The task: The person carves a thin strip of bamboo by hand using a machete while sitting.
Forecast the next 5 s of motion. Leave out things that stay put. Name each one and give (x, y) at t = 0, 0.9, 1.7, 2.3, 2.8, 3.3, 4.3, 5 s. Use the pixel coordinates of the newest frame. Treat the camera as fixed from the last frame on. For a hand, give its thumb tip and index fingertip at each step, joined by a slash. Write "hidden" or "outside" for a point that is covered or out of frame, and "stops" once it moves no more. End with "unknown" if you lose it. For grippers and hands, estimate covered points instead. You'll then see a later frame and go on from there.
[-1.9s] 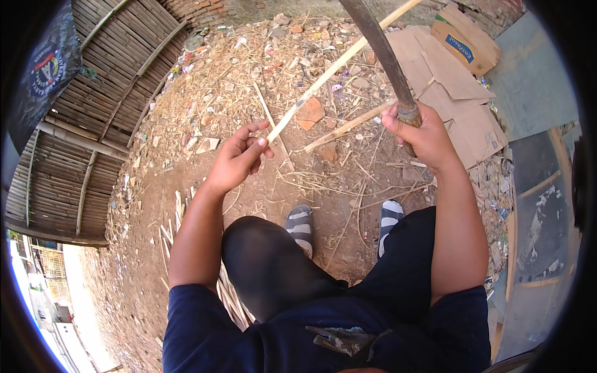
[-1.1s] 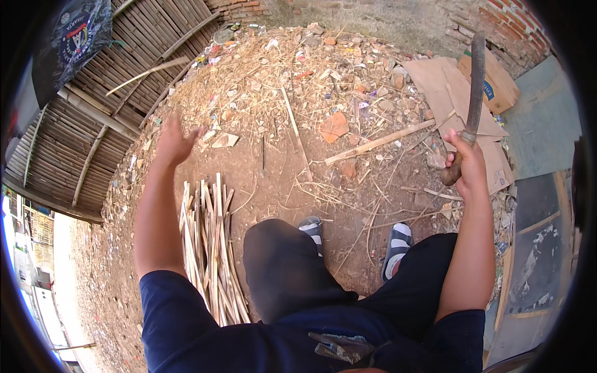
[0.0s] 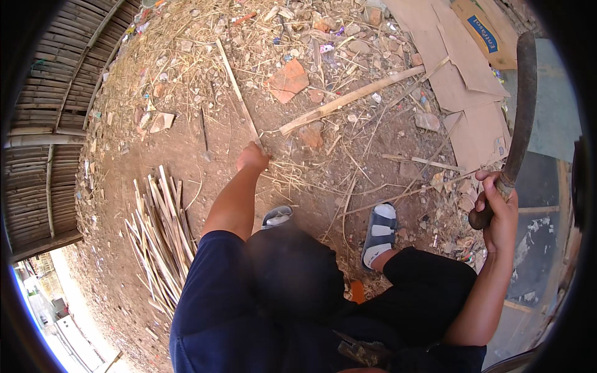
machete with wooden handle: (521, 140) (496, 103) (530, 89) (263, 144) (314, 196) (368, 121) (424, 75) (314, 184)
thin bamboo strip: (239, 95) (228, 83) (525, 145) (459, 101) (405, 85) (457, 96) (431, 112) (462, 98)
left hand: (271, 155)/(254, 149) (222, 165)/(235, 149) (318, 290)/(308, 236) (334, 231)/(317, 194) (333, 248)/(322, 209) (302, 236)/(268, 197) (297, 239)/(262, 204) (299, 236)/(263, 201)
right hand: (489, 178)/(486, 180) (457, 173)/(455, 169) (440, 190)/(428, 157) (355, 231)/(376, 176) (419, 203)/(433, 195) (449, 186)/(459, 180) (454, 171)/(465, 164) (418, 209)/(441, 195)

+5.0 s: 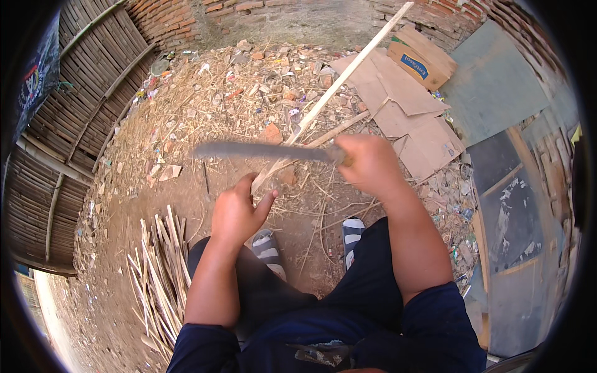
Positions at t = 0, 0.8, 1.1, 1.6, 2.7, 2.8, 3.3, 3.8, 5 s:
machete with wooden handle: (275, 151) (331, 87) (377, 82) (402, 95) (422, 117) (423, 122) (429, 139) (426, 128) (407, 123)
thin bamboo strip: (328, 95) (328, 102) (349, 109) (345, 132) (341, 150) (347, 147) (370, 137) (351, 128) (341, 135)
left hand: (273, 194)/(251, 177) (273, 195)/(252, 179) (283, 199)/(262, 178) (271, 197)/(255, 178) (397, 334)/(420, 292) (396, 351)/(435, 309) (384, 364)/(432, 330) (377, 369)/(420, 351) unknown
right hand: (333, 156)/(346, 148) (358, 130)/(365, 125) (349, 118)/(350, 121) (360, 111)/(366, 117) (388, 124)/(390, 128) (393, 126)/(394, 130) (403, 135)/(399, 140) (397, 125)/(394, 130) (376, 128)/(376, 131)

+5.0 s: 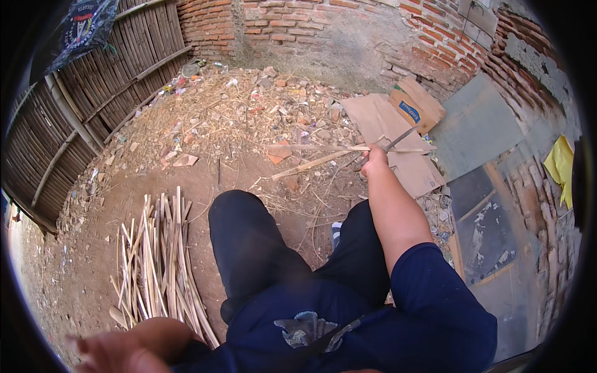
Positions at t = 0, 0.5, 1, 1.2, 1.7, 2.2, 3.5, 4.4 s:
machete with wooden handle: (393, 144) (393, 146) (384, 135) (378, 130) (395, 113) (304, 133) (357, 101) (348, 123)
thin bamboo strip: (342, 147) (331, 148) (321, 144) (318, 147) (339, 103) (332, 111) (340, 110) (341, 114)
right hand: (369, 145)/(369, 147) (371, 146)/(371, 147) (361, 133)/(362, 135) (353, 131)/(355, 133) (372, 118)/(370, 124) (339, 152)/(340, 141) (372, 135)/(377, 133) (357, 147)/(365, 140)

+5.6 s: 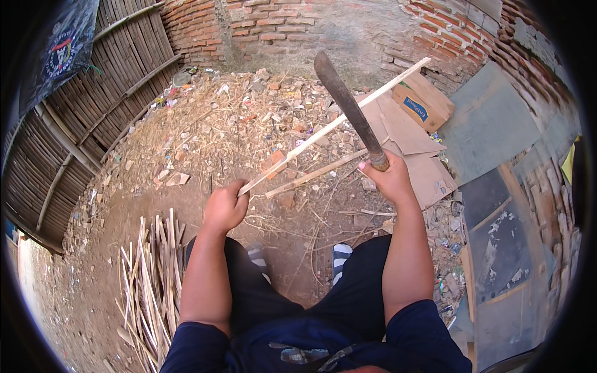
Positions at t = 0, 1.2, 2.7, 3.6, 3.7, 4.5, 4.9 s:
machete with wooden handle: (354, 112) (337, 117) (307, 145) (300, 158) (293, 167) (324, 135) (321, 143)
thin bamboo strip: (333, 124) (328, 123) (329, 130) (328, 131) (332, 130) (332, 130) (341, 137)
right hand: (359, 168)/(365, 163) (354, 165)/(363, 159) (346, 171)/(351, 158) (335, 181)/(341, 172) (331, 186)/(336, 176) (351, 168)/(358, 162) (357, 166)/(366, 160)

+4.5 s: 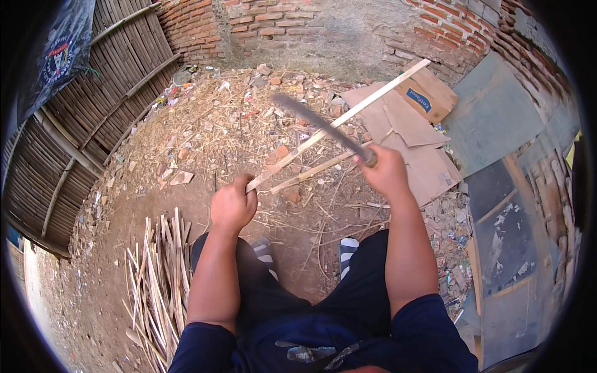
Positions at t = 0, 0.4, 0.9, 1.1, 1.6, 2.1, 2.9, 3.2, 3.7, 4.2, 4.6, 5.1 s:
machete with wooden handle: (328, 129) (325, 137) (357, 115) (344, 118) (325, 133) (313, 145) (326, 136) (299, 165) (293, 177) (297, 168) (299, 160) (308, 151)
thin bamboo strip: (336, 123) (345, 130) (346, 126) (342, 125) (345, 125) (342, 121) (332, 119) (338, 124) (345, 124) (336, 114) (332, 110) (337, 114)
right hand: (357, 161)/(364, 155) (363, 159)/(371, 153) (375, 153)/(381, 148) (367, 155)/(373, 149) (359, 161)/(366, 154) (351, 170)/(359, 163) (350, 173)/(359, 166) (339, 185)/(349, 175) (336, 190)/(344, 178) (340, 185)/(349, 174) (338, 186)/(348, 178) (336, 187)/(346, 181)

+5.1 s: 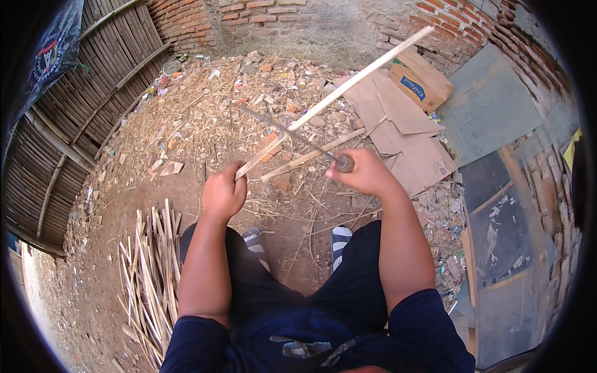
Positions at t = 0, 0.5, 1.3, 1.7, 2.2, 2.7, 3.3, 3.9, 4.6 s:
machete with wooden handle: (298, 137) (318, 118) (320, 118) (289, 146) (288, 147) (296, 135) (310, 117) (330, 101) (324, 116)
thin bamboo strip: (329, 99) (333, 103) (337, 101) (340, 107) (337, 111) (317, 91) (323, 90) (320, 99) (321, 106)
left hand: (240, 175)/(242, 166) (239, 175)/(242, 164) (249, 180)/(253, 174) (247, 180)/(250, 174) (239, 175)/(242, 162) (228, 170)/(229, 156) (232, 170)/(233, 158) (231, 172)/(232, 160) (238, 174)/(239, 161)
right hand: (328, 175)/(338, 169) (332, 176)/(338, 175) (335, 177)/(337, 174) (325, 192)/(328, 187) (323, 192)/(328, 187) (324, 187)/(329, 182) (334, 169)/(341, 163) (352, 144)/(361, 139) (353, 150)/(361, 142)

